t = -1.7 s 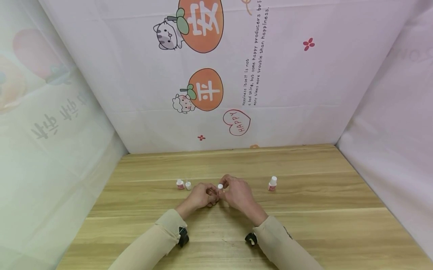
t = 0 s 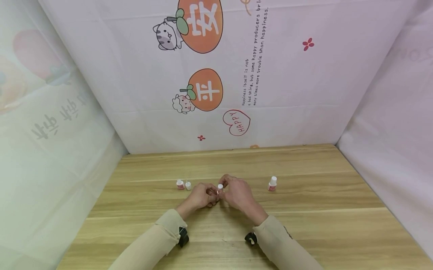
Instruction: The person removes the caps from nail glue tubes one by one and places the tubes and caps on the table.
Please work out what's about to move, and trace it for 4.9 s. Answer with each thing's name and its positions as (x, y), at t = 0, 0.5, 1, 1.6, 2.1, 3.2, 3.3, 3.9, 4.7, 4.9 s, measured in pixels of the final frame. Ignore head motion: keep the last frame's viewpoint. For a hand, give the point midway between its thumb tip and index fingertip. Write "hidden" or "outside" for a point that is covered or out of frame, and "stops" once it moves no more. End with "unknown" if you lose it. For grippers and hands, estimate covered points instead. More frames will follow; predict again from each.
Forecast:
small pink-labeled nail glue bottle: (219, 194) (219, 194) (219, 194) (220, 193) (220, 194) (217, 195) (217, 195) (210, 195) (197, 195) (194, 194)
white glue cap with brush: (221, 187) (221, 187) (220, 187) (220, 187) (220, 186) (221, 180) (221, 180) (221, 179) (215, 184) (213, 185)
left hand: (222, 196) (222, 196) (222, 196) (222, 196) (222, 196) (220, 197) (219, 198) (211, 199) (199, 199) (198, 198)
right hand: (224, 188) (223, 189) (223, 188) (223, 188) (224, 188) (222, 180) (223, 180) (222, 180) (217, 184) (213, 184)

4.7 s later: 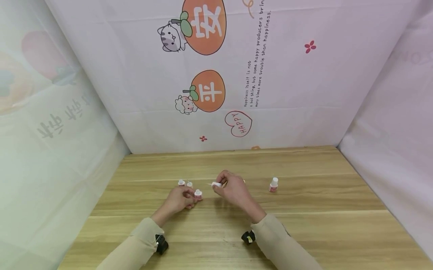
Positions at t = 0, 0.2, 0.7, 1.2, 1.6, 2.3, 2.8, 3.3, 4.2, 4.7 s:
white glue cap with brush: (216, 184) (214, 185) (209, 185) (205, 185) (204, 187) stops
left hand: (200, 199) (199, 198) (197, 197) (196, 196) (197, 195) (197, 196) (196, 196) (191, 198) (192, 203) (196, 203)
right hand: (219, 184) (215, 184) (211, 185) (209, 186) (208, 188) (210, 190) (212, 191) (214, 193) (220, 195) (223, 196)

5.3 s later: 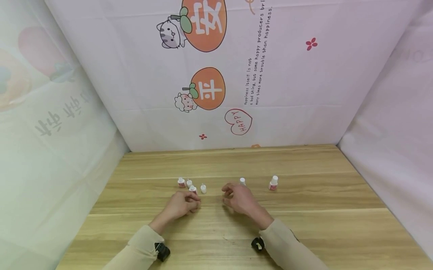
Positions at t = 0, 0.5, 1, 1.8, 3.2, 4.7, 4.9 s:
left hand: (204, 203) (211, 202) (217, 200) (226, 198) (242, 191) (247, 191) (246, 190)
right hand: (227, 196) (231, 195) (236, 196) (243, 197) (253, 189) (246, 182) (246, 182)

